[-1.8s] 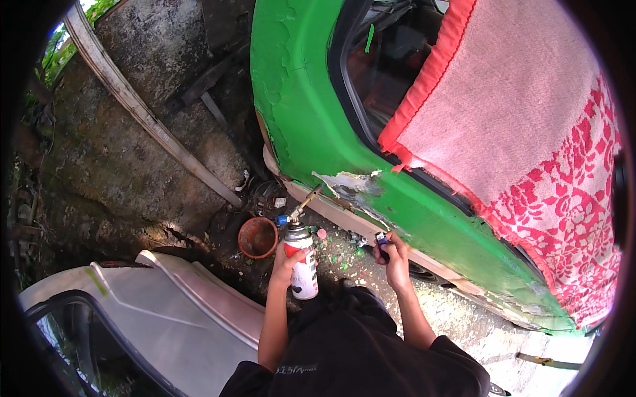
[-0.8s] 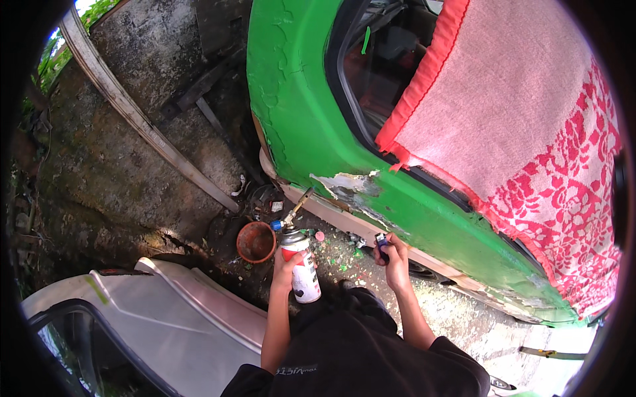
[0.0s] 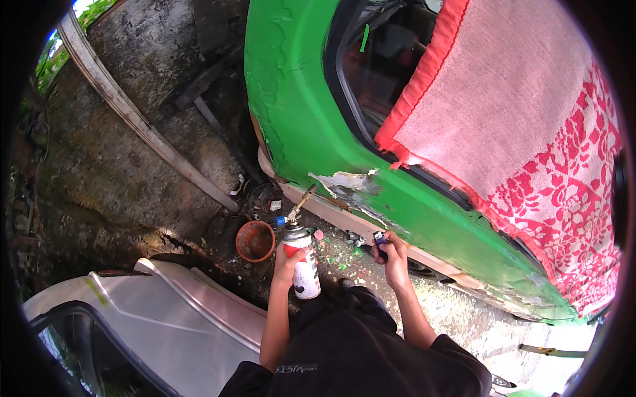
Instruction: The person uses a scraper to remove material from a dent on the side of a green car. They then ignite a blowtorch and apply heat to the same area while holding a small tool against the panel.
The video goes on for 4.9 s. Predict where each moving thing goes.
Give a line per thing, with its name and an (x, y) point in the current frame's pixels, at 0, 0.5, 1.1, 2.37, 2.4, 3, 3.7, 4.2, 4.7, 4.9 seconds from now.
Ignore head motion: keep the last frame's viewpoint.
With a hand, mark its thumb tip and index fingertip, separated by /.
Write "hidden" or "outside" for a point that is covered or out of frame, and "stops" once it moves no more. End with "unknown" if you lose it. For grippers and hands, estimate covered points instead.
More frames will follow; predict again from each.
butane canister blowtorch: (299, 251) (302, 250) (307, 254) (311, 257) (310, 258) (310, 256) (314, 256) (318, 265) stops
left hand: (308, 251)/(304, 241) (311, 250)/(307, 239) (316, 254)/(312, 242) (318, 256)/(315, 246) (318, 257)/(314, 246) (321, 257)/(315, 245) (324, 258)/(318, 244) (329, 268)/(322, 255) stops

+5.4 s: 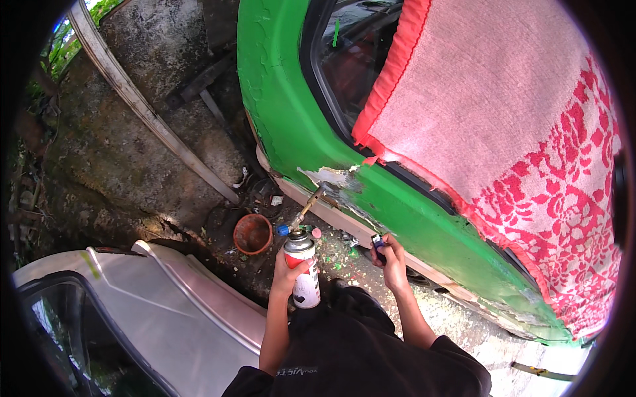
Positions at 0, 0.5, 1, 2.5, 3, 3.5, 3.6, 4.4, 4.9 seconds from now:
butane canister blowtorch: (300, 257) (295, 253) (287, 249) (286, 242) (290, 248) (277, 248) (275, 248) (287, 244) (277, 239)
small purple lighter: (379, 247) (376, 246) (375, 244) (363, 241) stops
left hand: (311, 261)/(306, 247) (307, 257)/(301, 241) (298, 250)/(292, 236) (296, 245)/(292, 231) (300, 253)/(297, 233) (288, 253)/(283, 235) (286, 251)/(281, 235) (299, 249)/(294, 231) (287, 241)/(282, 229)
right hand: (381, 249)/(376, 245) (378, 248)/(373, 243) (378, 247)/(373, 242) (366, 243)/(360, 237) stops

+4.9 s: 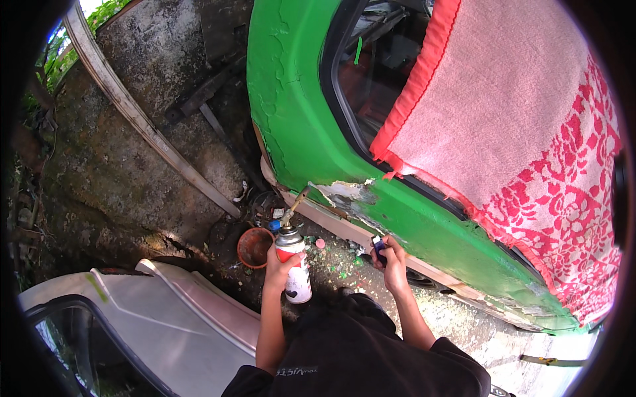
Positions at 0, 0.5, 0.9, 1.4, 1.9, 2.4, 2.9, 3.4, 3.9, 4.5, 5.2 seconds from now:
butane canister blowtorch: (291, 253) (300, 257) (310, 259) (303, 256) (302, 257) (318, 257) (301, 257) (322, 257) (304, 255) (311, 259) (303, 259)
small purple lighter: (379, 248) (379, 248) (381, 249) (387, 251) (386, 251) (394, 255) (391, 254) (397, 254) (390, 251) (391, 251) (386, 250)
left hand: (302, 255)/(295, 242) (312, 261)/(305, 244) (321, 267)/(316, 245) (317, 261)/(310, 242) (316, 262)/(308, 244) (331, 264)/(324, 246) (315, 262)/(306, 245) (335, 263)/(328, 244) (317, 259)/(308, 241) (324, 267)/(317, 245) (318, 266)/(309, 246)
right hand: (382, 250)/(376, 246) (381, 251)/(376, 246) (384, 252)/(378, 247) (390, 253)/(385, 248) (388, 253)/(385, 247) (395, 258)/(390, 252) (394, 257)/(389, 251) (399, 257)/(393, 251) (393, 254)/(387, 248) (393, 254)/(388, 249) (388, 253)/(383, 248)

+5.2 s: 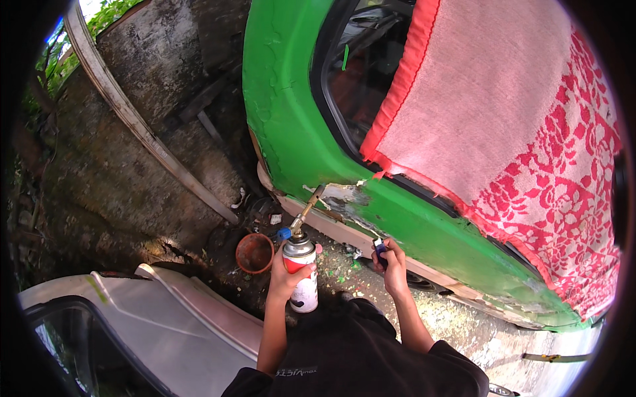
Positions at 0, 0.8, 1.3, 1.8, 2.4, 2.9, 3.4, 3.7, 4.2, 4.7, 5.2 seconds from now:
butane canister blowtorch: (299, 260) (288, 256) (296, 255) (288, 254) (288, 251) (289, 254) (294, 253) (296, 253) (301, 254) (306, 257) (305, 262)
left hand: (314, 266)/(305, 247) (301, 259)/(292, 243) (307, 256)/(300, 243) (300, 254)/(291, 241) (299, 252)/(291, 239) (300, 255)/(292, 244) (306, 256)/(297, 241) (310, 258)/(301, 239) (314, 260)/(307, 241) (319, 264)/(312, 245) (319, 270)/(310, 249)

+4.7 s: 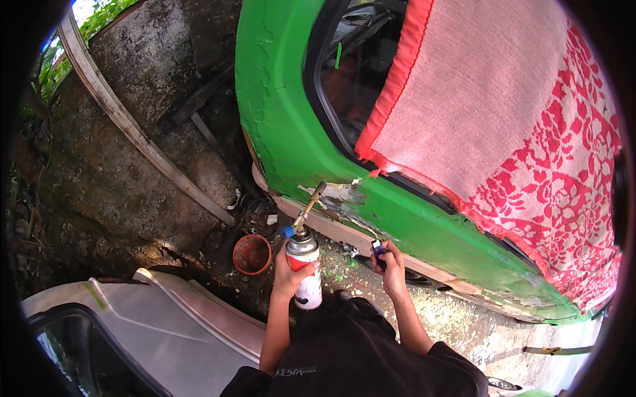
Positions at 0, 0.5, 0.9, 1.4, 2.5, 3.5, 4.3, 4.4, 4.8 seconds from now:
butane canister blowtorch: (303, 258) (302, 263) (307, 265) (317, 266) (322, 260) (319, 261) (316, 257) (316, 257) (327, 260)
small purple lighter: (379, 252) (379, 252) (384, 253) (390, 255) (395, 257) stops
left hand: (316, 264)/(308, 246) (316, 270)/(307, 249) (323, 273)/(313, 251) (332, 274)/(322, 254) (337, 269)/(328, 249) (333, 269)/(326, 249) (331, 264)/(324, 247) (331, 264)/(325, 247) (340, 269)/(333, 248)
right hand: (381, 255)/(377, 250) (382, 255)/(376, 250) (386, 256)/(382, 251) (393, 258)/(388, 252) (397, 260)/(392, 254) stops

